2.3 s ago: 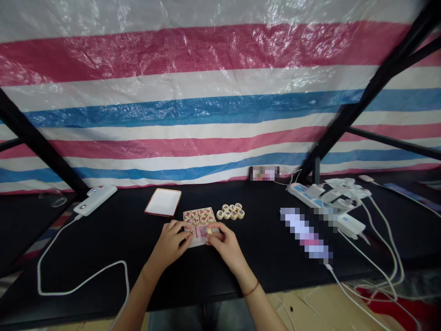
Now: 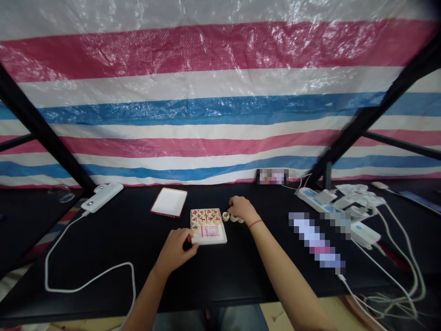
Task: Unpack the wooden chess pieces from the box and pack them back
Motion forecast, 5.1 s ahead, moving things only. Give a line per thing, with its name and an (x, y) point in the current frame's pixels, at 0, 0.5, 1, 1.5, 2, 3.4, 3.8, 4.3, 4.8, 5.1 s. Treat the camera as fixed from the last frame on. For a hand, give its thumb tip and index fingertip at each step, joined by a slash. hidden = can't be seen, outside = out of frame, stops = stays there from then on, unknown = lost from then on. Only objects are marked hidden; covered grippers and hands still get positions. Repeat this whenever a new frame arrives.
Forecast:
pair of round wooden chess pieces: (231, 204) (208, 223) (217, 221) (209, 227) (205, 229) (204, 227) (204, 227) hidden hidden hidden
pair of round wooden chess pieces: (241, 210) (241, 210) (241, 210) (241, 210) (241, 210) (241, 210) (236, 205) (213, 228) (217, 227) (213, 227)
left hand: (195, 243)/(194, 240) (204, 232)/(206, 216) (204, 231)/(206, 232) (199, 226)/(204, 223) (196, 226)/(200, 226) (196, 231)/(201, 230) (196, 231)/(201, 229) (203, 233)/(207, 230) (210, 239)/(215, 233) (205, 233)/(207, 231)
right hand: (232, 210)/(229, 206) (208, 226)/(208, 218) (216, 223)/(216, 219) (212, 232)/(206, 228) (211, 232)/(205, 231) (238, 209)/(236, 210) (237, 207)/(234, 205) (215, 231)/(208, 225) (222, 230)/(213, 225) (215, 232)/(212, 231)

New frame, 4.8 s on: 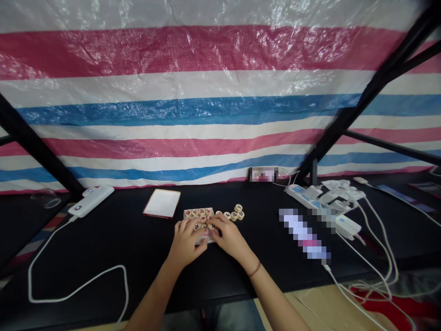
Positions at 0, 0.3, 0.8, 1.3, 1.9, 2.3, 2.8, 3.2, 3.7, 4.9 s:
pair of round wooden chess pieces: (238, 208) (238, 208) (238, 208) (238, 206) (210, 218) (211, 224) (226, 217) (225, 217) (224, 217) (219, 220)
left hand: (203, 238)/(208, 231) (198, 233)/(199, 231) (198, 233)/(199, 232) (196, 232)/(199, 230) (204, 225)/(206, 214) (204, 225)/(209, 220) (199, 225)/(199, 224) (197, 223)/(200, 216) (214, 233)/(216, 233) (206, 227)/(208, 224)
right hand: (214, 229)/(205, 224) (207, 231)/(204, 230) (208, 223)/(207, 223) (235, 204)/(238, 207) (210, 219)/(210, 214) (209, 226)/(209, 220) (223, 217)/(224, 215) (224, 216)/(224, 215) (222, 217)/(222, 216) (221, 220)/(216, 216)

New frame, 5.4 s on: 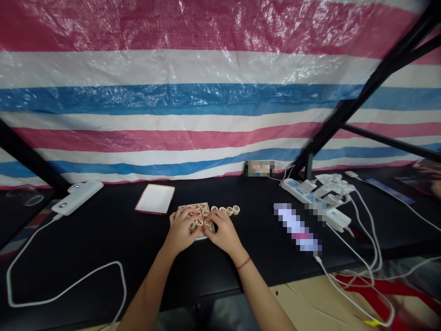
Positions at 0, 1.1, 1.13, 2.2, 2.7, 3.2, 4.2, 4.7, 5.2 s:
pair of round wooden chess pieces: (214, 210) (214, 210) (214, 210) (214, 210) (214, 210) (214, 210) (208, 211) (208, 211) (190, 230)
left hand: (198, 224)/(202, 221) (188, 229)/(191, 226) (188, 229)/(191, 225) (186, 227)/(191, 223) (185, 228)/(190, 222) (189, 238)/(190, 219) (182, 225)/(184, 220) (187, 234)/(189, 236) (189, 238)/(189, 227)
right hand: (207, 225)/(206, 224) (211, 225)/(209, 221) (211, 226)/(209, 221) (213, 225)/(211, 222) (224, 216)/(220, 212) (215, 211)/(210, 208) (207, 212)/(207, 208) (207, 213)/(207, 208) (191, 227)/(196, 225)

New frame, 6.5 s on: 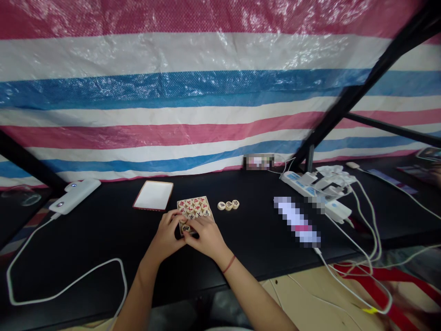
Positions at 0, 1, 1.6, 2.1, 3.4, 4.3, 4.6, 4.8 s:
pair of round wooden chess pieces: (221, 206) hidden (221, 206) (205, 213) (193, 227) hidden hidden hidden
pair of round wooden chess pieces: (229, 206) (229, 206) (229, 206) (229, 206) (229, 206) (219, 204) (216, 204) (199, 208)
left hand: (184, 233)/(186, 222) (187, 232)/(190, 225) (185, 228)/(190, 227) (195, 219)/(199, 208) (190, 231)/(192, 220) (196, 212)/(197, 206) (197, 215)/(202, 204) (195, 212)/(200, 202)
right hand: (186, 232)/(185, 227) (222, 206)/(216, 204) (223, 208)/(216, 208) (195, 215)/(198, 205) (192, 229)/(193, 230) (230, 209)/(222, 200) (216, 204)/(212, 196) (196, 210)/(195, 202)

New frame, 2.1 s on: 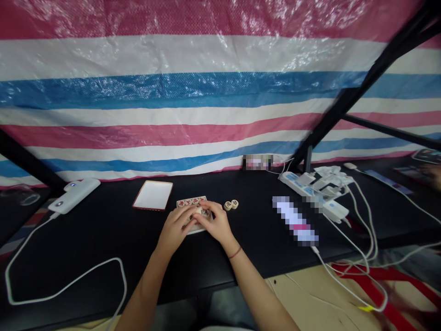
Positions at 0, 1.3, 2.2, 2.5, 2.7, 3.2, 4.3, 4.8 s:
pair of round wooden chess pieces: (205, 212) (193, 227) hidden hidden hidden hidden hidden hidden
pair of round wooden chess pieces: (228, 206) (228, 206) (219, 204) (216, 204) (199, 208) (210, 207) (206, 220) (201, 224)
left hand: (195, 219)/(199, 208) (189, 230)/(192, 220) (196, 212)/(197, 206) (197, 215)/(202, 204) (195, 212)/(200, 202) (192, 211)/(193, 209) (203, 230)/(199, 227) (202, 227)/(204, 223)
right hand: (195, 214)/(198, 205) (192, 229)/(193, 230) (229, 209)/(221, 200) (216, 204)/(212, 196) (196, 209)/(195, 201) (210, 204)/(208, 201) (204, 223)/(210, 222) (218, 211)/(214, 211)

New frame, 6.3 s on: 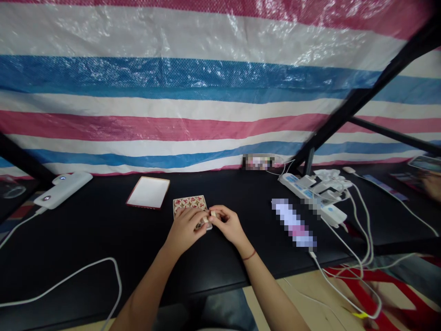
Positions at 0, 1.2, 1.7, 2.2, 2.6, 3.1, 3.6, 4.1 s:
chess box lid: (148, 192) (148, 192) (148, 192) (148, 192) (149, 191) (193, 199) (191, 214) (186, 212)
pair of round wooden chess pieces: (212, 215) (216, 212) (210, 220) (205, 224) (205, 223) (205, 223) hidden hidden
left hand: (204, 221)/(207, 218) (207, 225)/(206, 227) (198, 233)/(199, 212) (195, 227)/(194, 208) (159, 206)/(160, 204) (176, 215)/(176, 207) (172, 225)/(174, 222) (167, 223)/(168, 218)
right hand: (209, 218)/(209, 211) (212, 215)/(212, 208) (209, 225)/(205, 219) (209, 224)/(206, 223) (212, 214)/(211, 208) (211, 201)/(213, 190) (207, 217)/(206, 208) (200, 216)/(201, 214)

